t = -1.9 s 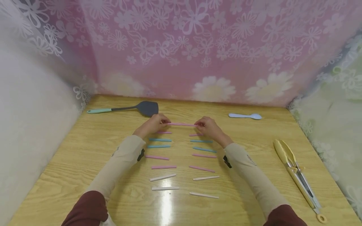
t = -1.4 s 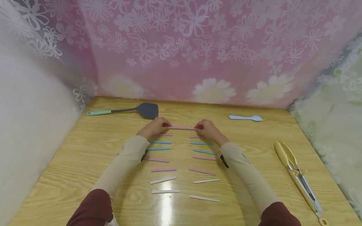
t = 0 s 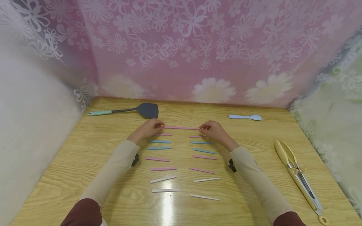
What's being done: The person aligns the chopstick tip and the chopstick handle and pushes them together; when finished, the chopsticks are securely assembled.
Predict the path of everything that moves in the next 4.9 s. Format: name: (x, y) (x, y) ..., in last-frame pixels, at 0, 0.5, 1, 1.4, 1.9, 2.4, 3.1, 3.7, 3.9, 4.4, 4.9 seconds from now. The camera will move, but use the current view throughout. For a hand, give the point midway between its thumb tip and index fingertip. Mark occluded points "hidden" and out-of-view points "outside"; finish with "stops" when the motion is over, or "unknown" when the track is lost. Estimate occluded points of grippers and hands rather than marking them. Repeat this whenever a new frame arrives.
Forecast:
pink chopstick handle: (162, 134) (162, 134) (162, 134) (162, 135) (167, 133) (171, 133) (172, 133) (174, 133) stops
pink chopstick tip: (199, 137) (199, 137) (200, 137) (200, 137) (198, 135) (192, 134) (191, 133) (192, 133) stops
left hand: (168, 127) (165, 132) (166, 134) (166, 135) (171, 133) (174, 132) (174, 132) (176, 132) stops
right hand: (203, 130) (206, 136) (206, 137) (206, 137) (202, 135) (198, 135) (197, 134) stops

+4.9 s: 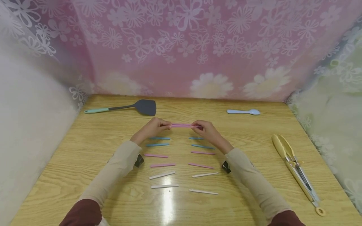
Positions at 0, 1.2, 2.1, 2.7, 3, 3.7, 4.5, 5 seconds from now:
left hand: (176, 126) (173, 126) (171, 128) (171, 128) (171, 128) (169, 129) (166, 138) (164, 140)
right hand: (195, 127) (198, 128) (200, 129) (199, 129) (200, 129) (200, 130) (203, 139) (203, 140)

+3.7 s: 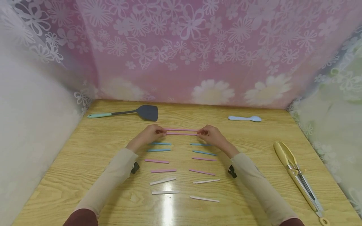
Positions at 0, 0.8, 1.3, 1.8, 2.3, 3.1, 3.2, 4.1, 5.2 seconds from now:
blue chopstick handle: (161, 144) (161, 144) (161, 144) (163, 144) (169, 141) (172, 139) stops
blue chopstick tip: (200, 144) (200, 144) (200, 145) (200, 145) (195, 142) (192, 140) stops
left hand: (170, 134) (167, 143) (166, 144) (167, 143) (173, 141) (176, 140) stops
right hand: (201, 135) (204, 144) (204, 145) (204, 145) (199, 143) (196, 140) stops

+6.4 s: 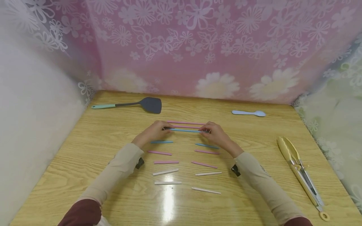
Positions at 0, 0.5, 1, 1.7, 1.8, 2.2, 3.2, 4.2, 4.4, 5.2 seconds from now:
blue chopstick handle: (162, 142) (162, 142) (162, 142) (162, 142) (162, 142) (162, 142) (162, 142) (163, 143) (164, 142) (174, 140)
blue chopstick tip: (207, 146) (207, 146) (207, 146) (207, 146) (207, 146) (207, 146) (207, 146) (206, 146) (206, 145) (195, 142)
left hand: (178, 130) (176, 131) (176, 131) (176, 131) (176, 131) (176, 131) (168, 141) (168, 143) (169, 142) (178, 140)
right hand: (203, 132) (203, 133) (203, 133) (203, 133) (203, 133) (204, 133) (211, 144) (211, 147) (209, 145) (200, 143)

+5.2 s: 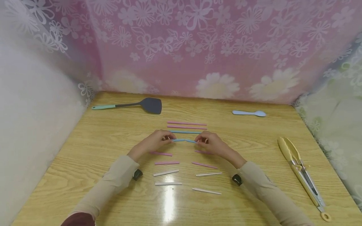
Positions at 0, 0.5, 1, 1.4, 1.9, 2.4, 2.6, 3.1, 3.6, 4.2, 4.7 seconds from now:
left hand: (179, 141) (179, 141) (181, 142) (181, 141) (182, 141) (182, 140) (181, 139) (178, 138) (175, 134) stops

